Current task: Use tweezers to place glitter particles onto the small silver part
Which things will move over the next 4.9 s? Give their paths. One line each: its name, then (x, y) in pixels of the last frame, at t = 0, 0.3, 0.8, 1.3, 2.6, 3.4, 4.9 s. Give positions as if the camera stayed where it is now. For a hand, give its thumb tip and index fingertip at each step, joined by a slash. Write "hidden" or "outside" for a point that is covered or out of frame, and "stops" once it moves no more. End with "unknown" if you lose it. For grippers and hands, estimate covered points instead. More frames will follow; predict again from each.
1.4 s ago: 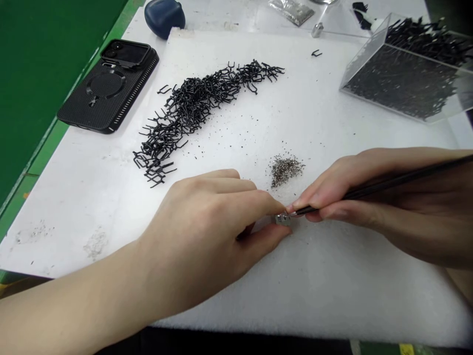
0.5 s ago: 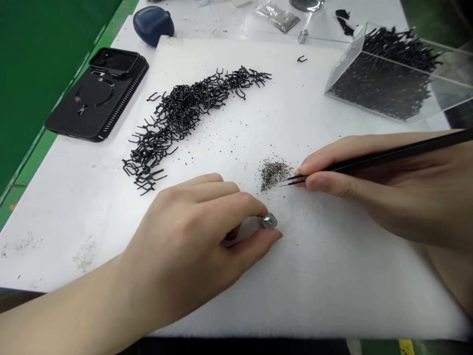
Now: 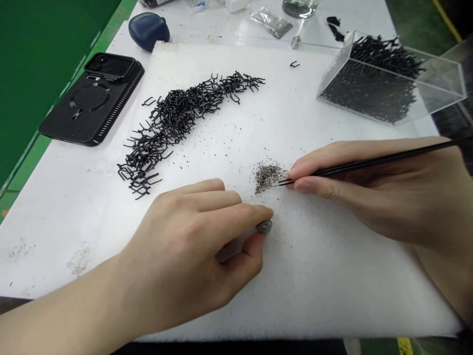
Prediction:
black tweezers: (366, 164) (379, 157) (360, 194) (354, 188) (357, 187) (371, 159) (359, 203)
left hand: (252, 228)/(269, 224) (259, 227)/(266, 221) (260, 224)/(252, 229) (260, 225)/(253, 228) (259, 227)/(253, 228) (260, 230)/(266, 218) (264, 231)/(266, 228)
right hand: (293, 186)/(298, 181) (298, 184)/(303, 180) (294, 225)/(291, 219) (298, 224)/(294, 217) (295, 224)/(293, 218) (297, 181)/(300, 178) (300, 233)/(290, 223)

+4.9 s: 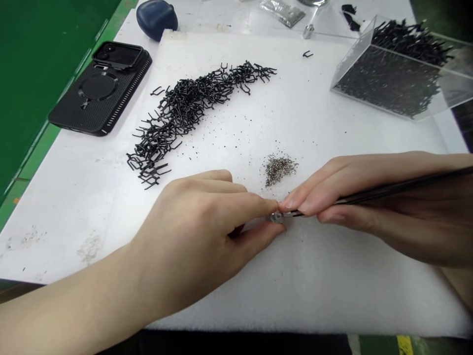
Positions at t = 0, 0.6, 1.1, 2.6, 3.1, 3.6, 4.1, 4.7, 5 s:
black tweezers: (381, 193) (386, 177) (348, 175) stops
small silver metal block: (276, 217) (272, 216) (274, 213) (278, 182) (278, 182) (279, 182) (278, 185) (278, 201) (276, 203)
small black forked piece: hidden hidden hidden hidden hidden hidden (324, 185) (315, 207) (314, 211)
left hand: (274, 224)/(276, 220) (267, 222)/(272, 217) (270, 226)/(270, 214) (290, 204)/(293, 163) (280, 199)/(284, 165) (282, 201)/(287, 163) (281, 206)/(284, 169) (281, 233)/(279, 195) (281, 226)/(282, 192)
right hand: (312, 226)/(304, 214) (382, 148)/(349, 156) (327, 87)/(303, 91) unknown

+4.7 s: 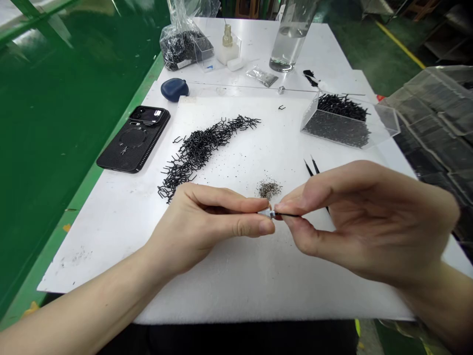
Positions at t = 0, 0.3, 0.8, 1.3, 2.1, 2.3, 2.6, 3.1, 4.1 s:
small silver metal block: (268, 213) (267, 215) (267, 211) (264, 200) (273, 232) (273, 232) (273, 232) (273, 232) (270, 224)
small black forked piece: (287, 215) (287, 217) (290, 213) (304, 194) (313, 177) (311, 176) (308, 181) (319, 179) hidden
left hand: (271, 232)/(267, 209) (271, 229)/(268, 207) (270, 229)/(269, 206) (272, 214)/(269, 181) (277, 248)/(302, 191) (276, 249)/(310, 188) (273, 245)/(315, 189) (254, 217)/(307, 192) (270, 235)/(278, 219)
right hand: (288, 220)/(302, 215) (288, 221)/(297, 220) (288, 220)/(308, 210) (295, 201)/(329, 172) (304, 188)/(341, 157) (301, 185)/(333, 159) (299, 190)/(328, 172) (311, 195)/(335, 181) (327, 167)/(326, 153)

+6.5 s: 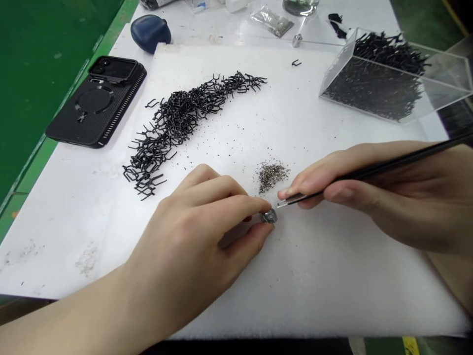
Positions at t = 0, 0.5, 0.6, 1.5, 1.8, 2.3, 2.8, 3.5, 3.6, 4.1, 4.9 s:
black tweezers: (377, 170) (369, 186) (368, 186) (364, 177) (368, 180) (366, 179) (366, 180) (364, 176) (363, 177) (363, 174) (365, 185)
right hand: (312, 200)/(310, 194) (303, 217)/(295, 210) (302, 217)/(296, 209) (308, 207)/(299, 201) (308, 208)/(300, 207) (309, 207)/(301, 209) (311, 205)/(304, 209) (304, 203)/(295, 204) (301, 202)/(293, 203) (308, 202)/(302, 200) (308, 210)/(301, 212)

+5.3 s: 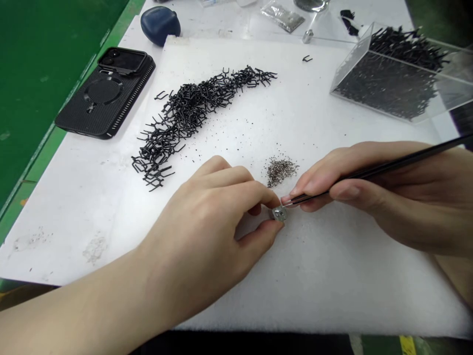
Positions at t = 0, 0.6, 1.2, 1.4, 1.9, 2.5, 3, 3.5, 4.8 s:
black tweezers: (378, 171) (386, 165) (383, 180) (379, 174) (391, 168) (382, 174) (381, 174) (381, 174) (387, 167)
left hand: (270, 217)/(276, 214) (284, 225)/(272, 169) (265, 218)/(272, 196) (269, 216)/(271, 205) (269, 214)/(272, 213) (271, 215)/(272, 215) (269, 211)/(271, 210) (271, 213)/(274, 212) (270, 213)/(275, 212)
right hand: (319, 195)/(310, 192) (313, 190)/(307, 185) (303, 207)/(292, 198) (305, 197)/(297, 193) (322, 201)/(313, 205) (327, 197)/(309, 201) (319, 204)/(313, 205) (321, 201)/(315, 204) (343, 187)/(326, 189)

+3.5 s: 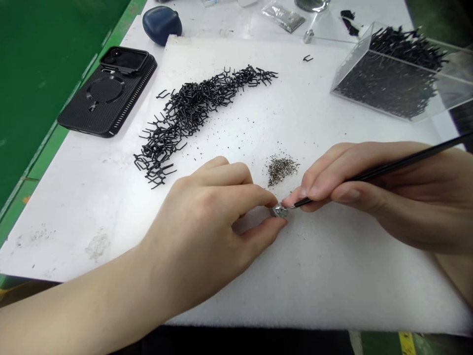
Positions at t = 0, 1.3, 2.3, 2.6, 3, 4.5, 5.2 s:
black tweezers: (381, 171) (387, 163) (377, 203) stops
small silver metal block: (280, 211) (280, 210) (277, 217) (273, 213) (272, 216) hidden hidden
left hand: (272, 210)/(274, 210) (271, 210)/(276, 210) (277, 221)/(276, 205) (280, 215)/(270, 200) (284, 216)/(272, 201) (289, 224)/(292, 195) (293, 216)/(298, 171)
right hand: (322, 198)/(316, 201) (343, 183)/(327, 185) (388, 142)/(343, 107) (254, 84)/(255, 68) (248, 78)/(251, 64) unknown

